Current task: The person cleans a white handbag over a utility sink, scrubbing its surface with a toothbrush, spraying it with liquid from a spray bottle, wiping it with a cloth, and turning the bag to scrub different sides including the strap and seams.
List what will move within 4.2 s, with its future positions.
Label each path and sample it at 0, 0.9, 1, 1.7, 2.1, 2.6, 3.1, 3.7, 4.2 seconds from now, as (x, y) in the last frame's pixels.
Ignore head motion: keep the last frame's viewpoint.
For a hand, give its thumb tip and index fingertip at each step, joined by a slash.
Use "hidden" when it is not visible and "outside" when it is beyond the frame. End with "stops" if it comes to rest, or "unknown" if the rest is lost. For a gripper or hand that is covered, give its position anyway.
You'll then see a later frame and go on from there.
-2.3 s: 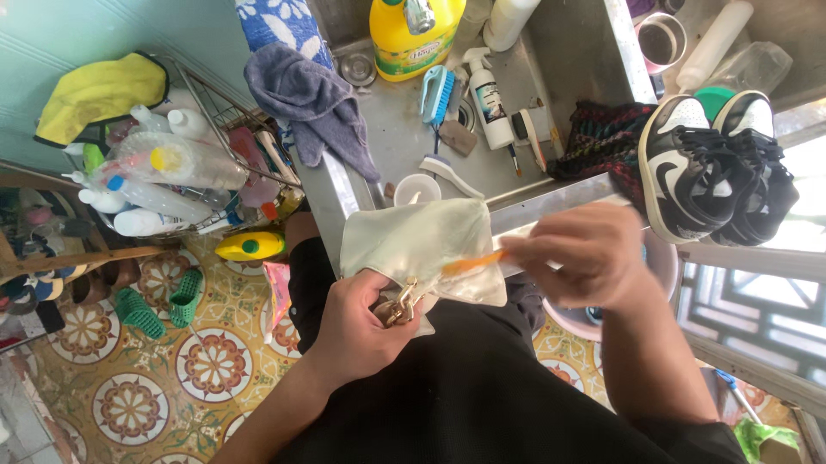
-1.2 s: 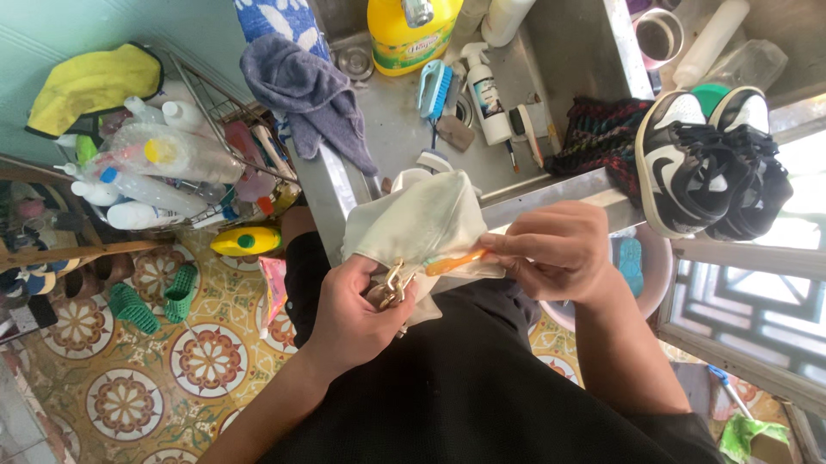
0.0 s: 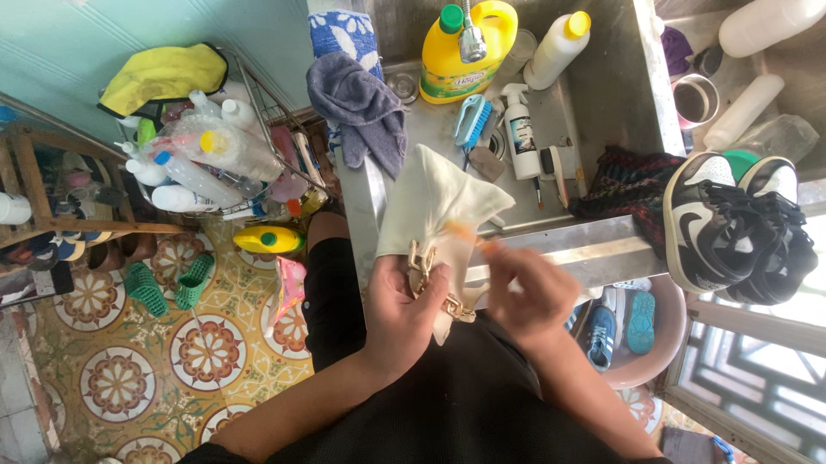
white handbag: (432, 219) (425, 223) (424, 224) (422, 225) (427, 231) (450, 239) (449, 242) (321, 220) (362, 214)
orange toothbrush: (472, 238) (502, 224) (471, 249) (510, 221) (516, 235) (531, 252) (509, 268) (393, 72) (588, 92)
grey-purple cloth: (359, 107) (359, 107) (359, 107) (359, 107) (359, 107) (359, 107) (359, 107) (349, 95) (475, 105)
left hand: (442, 272)/(433, 245) (433, 271)/(426, 254) (430, 274)/(423, 254) (425, 276)/(421, 262) (427, 280)/(423, 263) (443, 286)/(436, 262) (437, 290)/(433, 267) (307, 310)/(311, 262) (401, 273)/(411, 263)
right hand: (497, 247)/(496, 252) (504, 243)/(507, 254) (504, 246)/(505, 258) (513, 239)/(516, 255) (535, 237)/(540, 242) (559, 242)/(564, 238) (552, 248)/(556, 244) (362, 116)/(383, 83) (534, 104)/(528, 96)

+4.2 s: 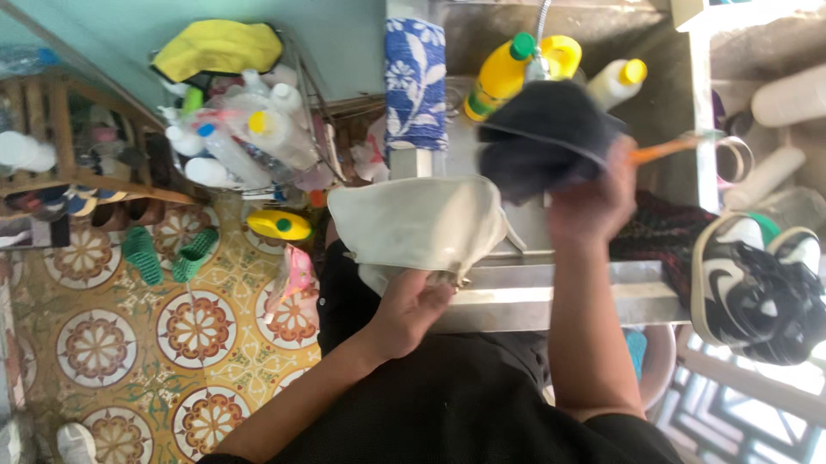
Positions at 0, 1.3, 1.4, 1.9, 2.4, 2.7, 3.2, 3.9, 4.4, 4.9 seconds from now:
white handbag: (416, 226) (430, 241) (435, 242) (429, 240) (435, 236) (450, 244) (447, 244) (427, 239) (491, 237) (462, 264)
orange toothbrush: (665, 150) (501, 257) (526, 280) (505, 281) (480, 319) (610, 309) (643, 307) (575, 288) (703, 309) (678, 292)
grey-purple cloth: (545, 139) (503, 242) (519, 248) (500, 244) (486, 268) (554, 278) (567, 277) (527, 232) (632, 245) (561, 249)
left hand: (449, 290)/(455, 280) (452, 258)/(469, 263) (450, 259)/(469, 257) (439, 253)/(470, 252) (437, 250)/(476, 255) (432, 252)/(474, 249) (413, 253)/(459, 249) (492, 311)/(490, 256) (437, 241)/(480, 244) (398, 231)/(460, 232)
right hand: (608, 150)/(601, 142) (485, 264)/(503, 246) (509, 274)/(515, 248) (497, 277)/(502, 256) (482, 306)/(491, 299) (555, 288)/(558, 266) (587, 278)/(591, 278) (515, 271)/(534, 289) (625, 270)/(650, 263) (585, 274)/(603, 290)

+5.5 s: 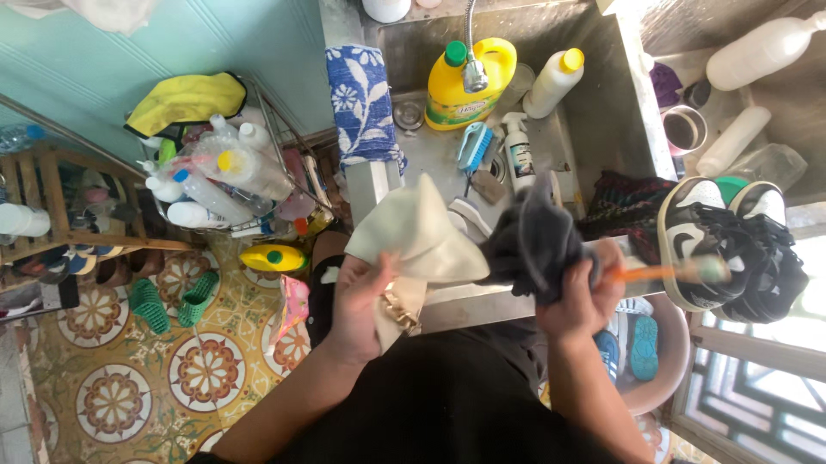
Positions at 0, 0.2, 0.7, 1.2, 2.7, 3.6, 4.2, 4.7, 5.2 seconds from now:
white handbag: (410, 247) (409, 220) (390, 240) (405, 233) (348, 195) (365, 240) (374, 263) (381, 239) (379, 235)
orange toothbrush: (652, 272) (469, 324) (480, 330) (520, 322) (530, 289) (501, 238) (488, 216) (477, 207) (477, 207)
grey-purple cloth: (536, 242) (478, 238) (465, 207) (500, 219) (586, 281) (543, 285) stops
left hand: (385, 264)/(406, 241) (422, 258)/(438, 266) (416, 257)/(428, 252) (415, 245)/(427, 250) (326, 257)/(319, 195) unknown
right hand: (554, 266)/(569, 267) (463, 288)/(470, 279) (477, 271)/(495, 276) (476, 279)/(502, 279) (515, 295)/(534, 264) (461, 228)/(463, 218) (506, 229)/(517, 232) (492, 150)/(521, 124) (515, 139)/(535, 109)

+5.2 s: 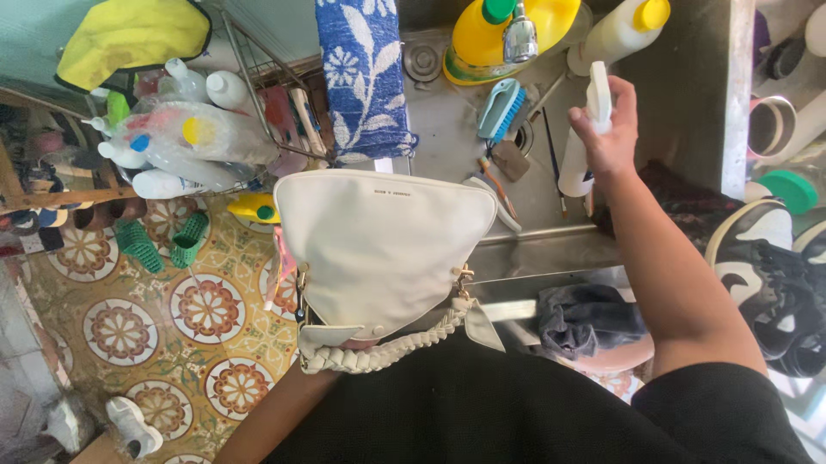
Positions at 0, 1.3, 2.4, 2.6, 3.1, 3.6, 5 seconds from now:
white handbag: (383, 247) (401, 269) (385, 249) (387, 251) (388, 251) (393, 258) (400, 257)
orange toothbrush: (498, 188) (498, 188) (498, 188) (498, 188) (497, 162) (459, 312) (455, 321)
white spray bottle: (585, 139) (605, 333) (554, 141) (543, 133) stops
left hand: (363, 286)/(381, 236) (384, 304)/(416, 256) (356, 286)/(392, 245) (355, 293)/(392, 256) (348, 304)/(388, 268) (356, 291)/(392, 253) (385, 301)/(406, 265)
right hand: (562, 116)/(594, 73) (580, 349)/(569, 284) (534, 120)/(609, 80) (511, 151)/(525, 141) (504, 186)/(508, 168) (493, 303)/(497, 293) (480, 328)/(484, 329)

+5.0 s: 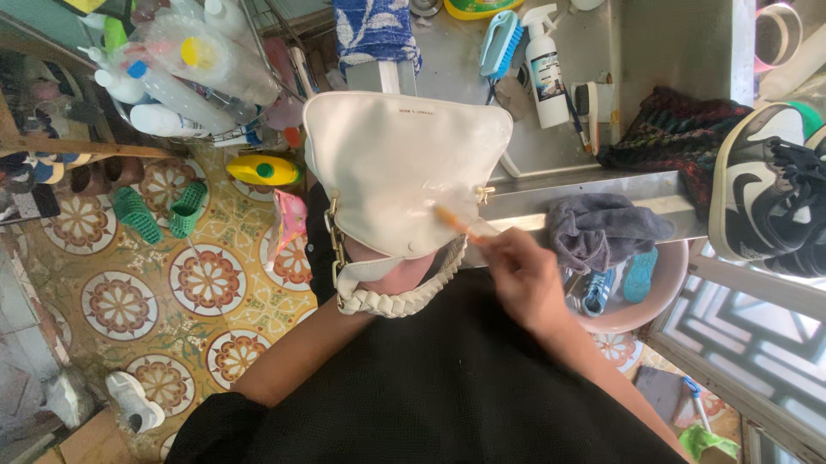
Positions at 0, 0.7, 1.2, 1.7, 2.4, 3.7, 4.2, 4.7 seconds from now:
white handbag: (403, 174) (406, 174) (408, 177) (401, 176) (408, 170) (424, 164) (423, 162) (416, 182)
orange toothbrush: (461, 226) (475, 222) (462, 236) (457, 242) (488, 216) (418, 226) (404, 231) (456, 150)
left hand: (388, 217)/(409, 186) (388, 224)/(408, 191) (388, 229)/(407, 196) (391, 238)/(408, 203) (418, 238)/(418, 199) (398, 204)/(421, 179) (402, 202)/(421, 181) (367, 200)/(399, 180)
right hand: (486, 246)/(490, 248) (490, 242)/(493, 242) (492, 233)/(498, 230) (496, 235)/(502, 236) (493, 246)/(496, 247) (452, 228)/(461, 229) (453, 220)/(458, 219) (479, 182)/(481, 181)

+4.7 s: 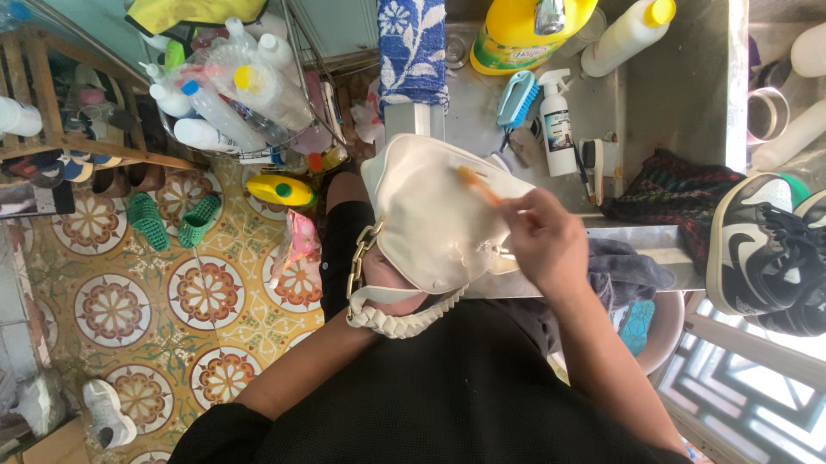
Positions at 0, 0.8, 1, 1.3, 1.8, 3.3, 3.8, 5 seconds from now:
orange toothbrush: (485, 189) (440, 149) (443, 143) (443, 152) (429, 159) (550, 177) (433, 185) (439, 174)
left hand: (392, 227)/(423, 212) (402, 236)/(430, 223) (402, 238)/(429, 225) (401, 239)/(432, 226) (401, 235)/(438, 224) unknown
right hand: (499, 220)/(500, 220) (469, 170)/(469, 175) (464, 165)/(473, 171) (460, 169)/(474, 173) (464, 168)/(476, 171) (554, 210)/(555, 203) (475, 196)/(475, 187) (484, 180)/(487, 177)

